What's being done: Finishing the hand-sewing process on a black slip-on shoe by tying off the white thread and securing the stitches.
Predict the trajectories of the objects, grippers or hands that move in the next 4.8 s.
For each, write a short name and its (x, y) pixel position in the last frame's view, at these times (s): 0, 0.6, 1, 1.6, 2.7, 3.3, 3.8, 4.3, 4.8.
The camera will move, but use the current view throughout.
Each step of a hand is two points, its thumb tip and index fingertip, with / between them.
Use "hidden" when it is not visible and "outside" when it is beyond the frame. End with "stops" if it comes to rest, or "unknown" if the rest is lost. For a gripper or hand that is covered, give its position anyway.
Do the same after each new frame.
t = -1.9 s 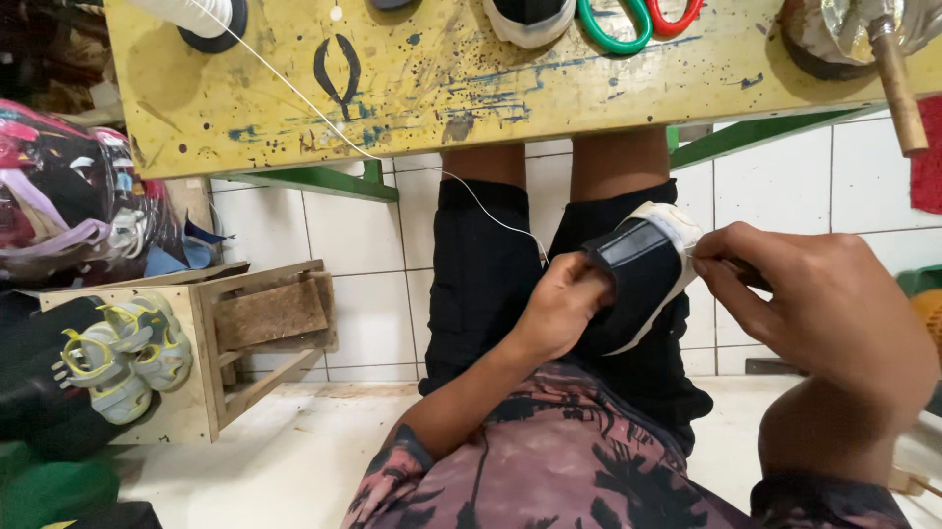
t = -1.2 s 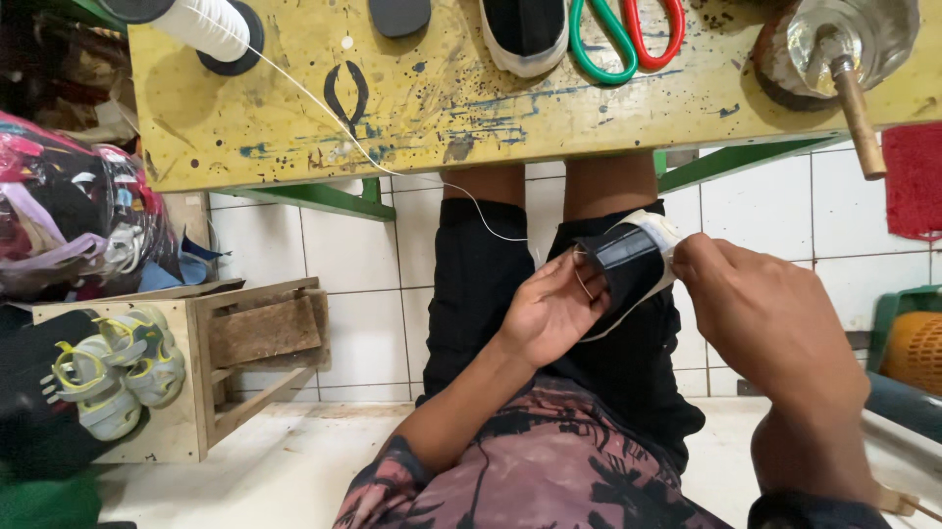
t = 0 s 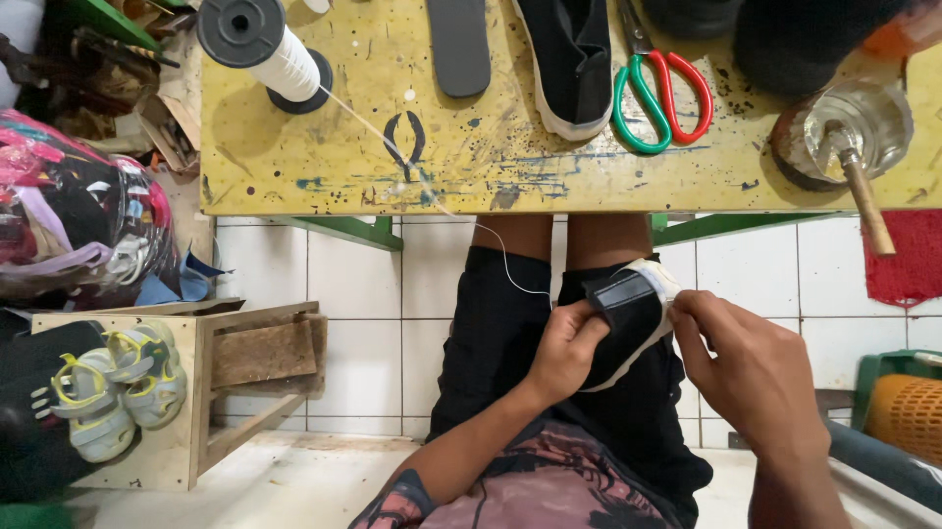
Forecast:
black slip-on shoe with white sole: (630, 314) (655, 321) (645, 318) (623, 315) (597, 323) (626, 315) (616, 308) (604, 314) (596, 315)
white sewing thread: (503, 253) (534, 263) (706, 346) (687, 335) (656, 322) (677, 307) (660, 323) (658, 322) (636, 329)
left hand: (609, 318)/(620, 328) (705, 343)/(684, 317) (688, 335)/(660, 323) (666, 321)/(649, 306) (563, 324)/(567, 305) (602, 317)/(595, 352) (568, 316)/(572, 311) (581, 320)/(586, 319) (588, 331)/(582, 327)
right hand: (678, 312)/(679, 314) (718, 325)/(717, 327) (737, 368)/(717, 374) (736, 403)/(770, 278) (728, 376)/(733, 384) (633, 309)/(673, 303) (629, 312)/(665, 337) (634, 330)/(660, 314) (624, 330)/(648, 331)

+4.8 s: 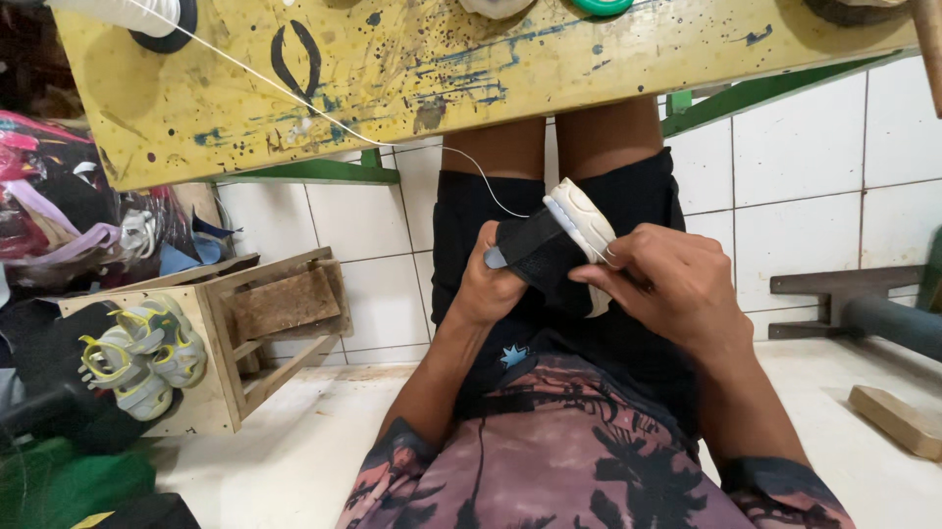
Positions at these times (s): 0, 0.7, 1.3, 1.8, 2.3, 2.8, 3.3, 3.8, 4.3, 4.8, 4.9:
black slip-on shoe with white sole: (556, 247) (557, 249) (558, 257) (556, 255) (550, 257) (555, 256) (584, 251) (582, 246) (605, 235) stops
white sewing thread: (606, 257) (615, 236) (626, 231) (626, 231) (626, 231) (626, 231) (626, 231) (626, 231) (515, 131) stops
left hand: (558, 262)/(552, 259) (531, 253)/(533, 251) (541, 269)/(531, 269) (538, 265)/(535, 255) (532, 270)/(521, 262) (539, 278)/(526, 251) (570, 266)/(576, 275) (571, 258)/(559, 273) (571, 242)/(572, 226) (578, 251)/(575, 256) (579, 257)/(563, 264)
right hand: (579, 266)/(608, 265) (595, 285)/(615, 235) (618, 284)/(613, 270) (620, 275)/(608, 266) (610, 271)/(598, 268) (623, 278)/(603, 269) (657, 255)/(669, 271) (627, 245)/(664, 254) (669, 223)/(674, 226) (666, 223)/(682, 223) (664, 227)/(687, 227)

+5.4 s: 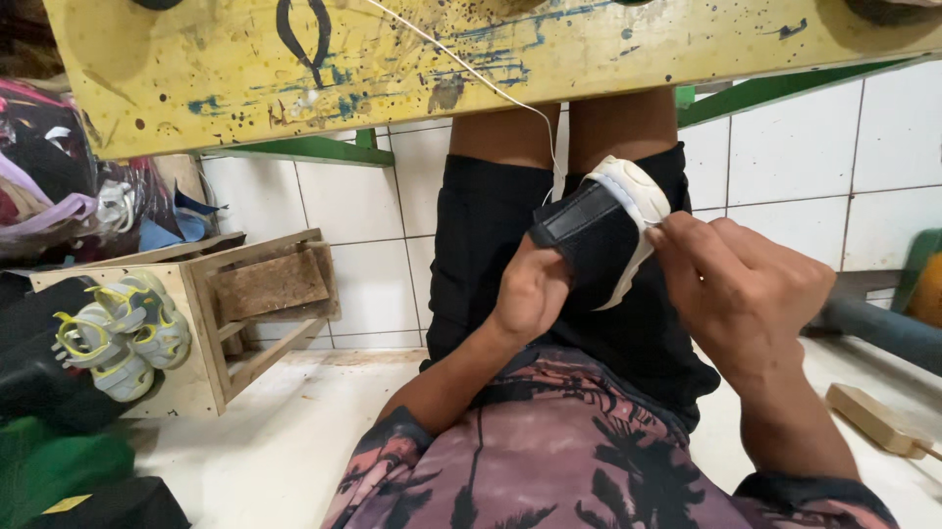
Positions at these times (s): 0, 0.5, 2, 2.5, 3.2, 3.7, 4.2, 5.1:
black slip-on shoe with white sole: (603, 232) (561, 230) (575, 223) (572, 236) (598, 219) (565, 226) (552, 233) (556, 230)
white sewing thread: (542, 118) (644, 241) (633, 208) (667, 227) (515, 239) (634, 226) (629, 240) (651, 231)
left hand: (556, 250)/(570, 215) (611, 235)/(600, 211) (612, 241)/(600, 217) (498, 233)/(549, 202) (436, 236)/(458, 274) (536, 232)/(542, 215) (537, 249)/(540, 240) (495, 243)/(514, 215)
right hand: (661, 211)/(669, 240) (694, 249)/(684, 262) (651, 205)/(644, 217) (787, 251)/(804, 242) (612, 226)/(678, 259) (585, 252)/(606, 200) (574, 255)/(610, 244) (685, 197)/(691, 191)

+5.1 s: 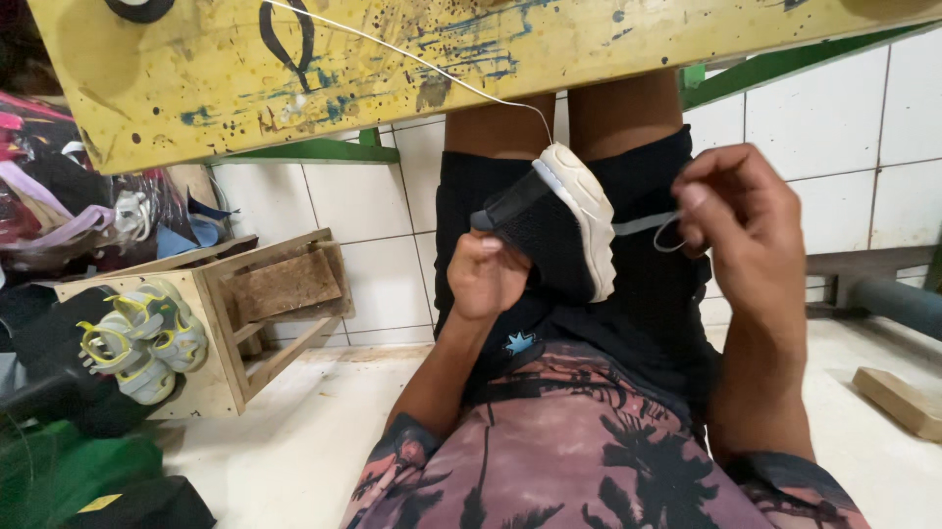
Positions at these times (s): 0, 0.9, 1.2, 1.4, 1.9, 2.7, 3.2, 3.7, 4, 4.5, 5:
black slip-on shoe with white sole: (556, 225) (544, 213) (544, 214) (548, 214) (583, 219) (602, 208) (602, 199) (604, 198) (615, 193) (600, 190) (593, 189)
white sewing thread: (651, 225) (651, 196) (651, 196) (651, 196) (651, 196) (533, 104) (532, 105) (534, 103) (535, 103) (660, 174) (645, 194)
left hand: (495, 241)/(513, 212) (582, 229)/(567, 198) (586, 230)/(573, 200) (591, 230)/(579, 203) (631, 241)/(620, 220) (584, 224)/(597, 193) (576, 197)/(590, 178) (573, 199)/(574, 207) (611, 202)/(618, 182) (627, 195)/(599, 168) (623, 191)/(588, 167)
right hand: (686, 187)/(692, 181) (612, 234)/(596, 228) (610, 231)/(598, 225) (618, 233)/(602, 224) (648, 237)/(657, 239) (655, 188)/(659, 179) (662, 166)/(677, 171) (663, 153)/(658, 173) (700, 169)/(665, 168) (690, 185)/(689, 199) (648, 222)/(654, 194)

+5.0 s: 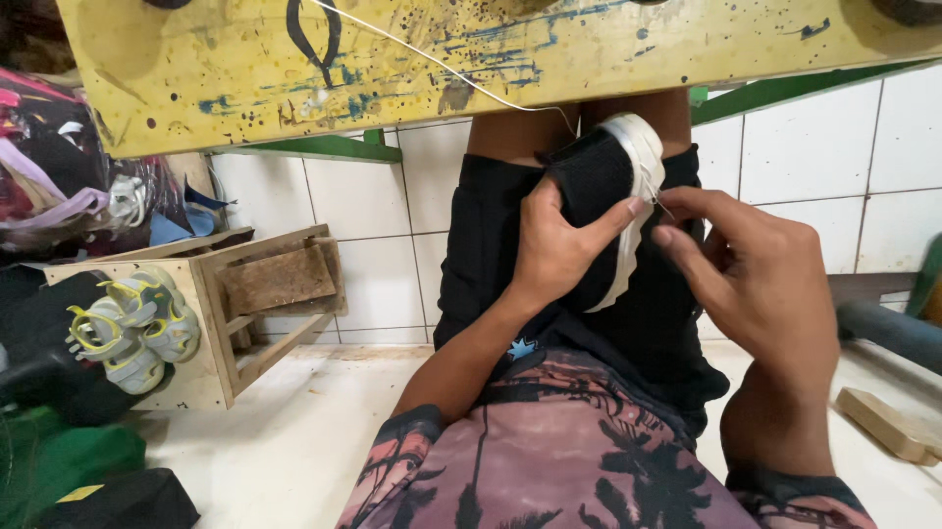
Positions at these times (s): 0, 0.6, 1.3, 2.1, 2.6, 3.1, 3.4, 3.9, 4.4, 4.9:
black slip-on shoe with white sole: (606, 198) (613, 196) (598, 216) (577, 196) (582, 187) (593, 189) (578, 191) (571, 197) (566, 185) (562, 185)
white sewing thread: (661, 206) (671, 175) (660, 206) (626, 164) (598, 173) (639, 141) (620, 144) (612, 148) (622, 107) (622, 107)
left hand: (637, 202)/(601, 177) (638, 210)/(602, 179) (546, 208)/(550, 202) (540, 194)/(539, 227) (541, 197)/(550, 188) (576, 193)/(586, 178) (560, 198)/(568, 193) (552, 195)/(563, 186) (579, 178)/(575, 181) (585, 189)/(578, 177)
right hand: (661, 234)/(668, 206) (679, 184)/(675, 179) (688, 228)/(679, 245) (599, 186)/(662, 211) (581, 192)/(599, 205) (594, 196)/(640, 172) (586, 194)/(623, 179) (584, 203)/(613, 180) (667, 168)/(654, 136) (613, 178)/(600, 168)

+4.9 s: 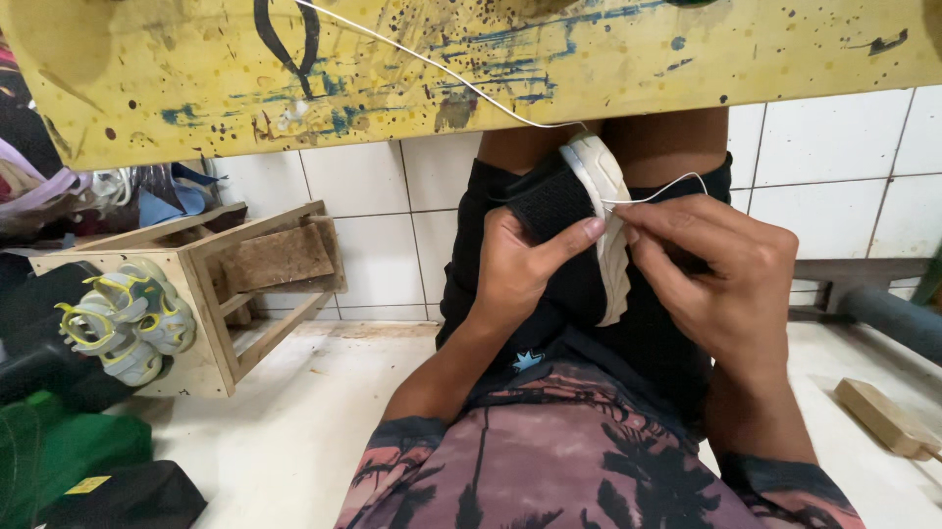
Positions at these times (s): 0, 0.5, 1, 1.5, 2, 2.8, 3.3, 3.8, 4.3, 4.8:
black slip-on shoe with white sole: (574, 217) (573, 219) (577, 220) (579, 221) (617, 223) (624, 230) (625, 230) (621, 224) stops
white sewing thread: (665, 187) (665, 187) (665, 187) (665, 187) (562, 233) (566, 212) (582, 231) (722, 154) (725, 252) (701, 248)
left hand: (600, 224)/(592, 208) (601, 224)/(591, 214) (604, 222)/(593, 208) (611, 214)/(597, 217) (596, 225)/(603, 217) (586, 203)/(583, 215) (605, 209)/(618, 212) (640, 212)/(633, 190) (664, 225)/(608, 231) (666, 221)/(622, 203)
right hand: (633, 222)/(619, 212) (633, 221)/(618, 211) (639, 220)/(619, 214) (645, 208)/(649, 215) (682, 200)/(679, 190) (697, 195)/(695, 194) (688, 190)/(708, 189) (683, 175)/(680, 177) (721, 233)/(713, 235) (716, 230)/(713, 254)

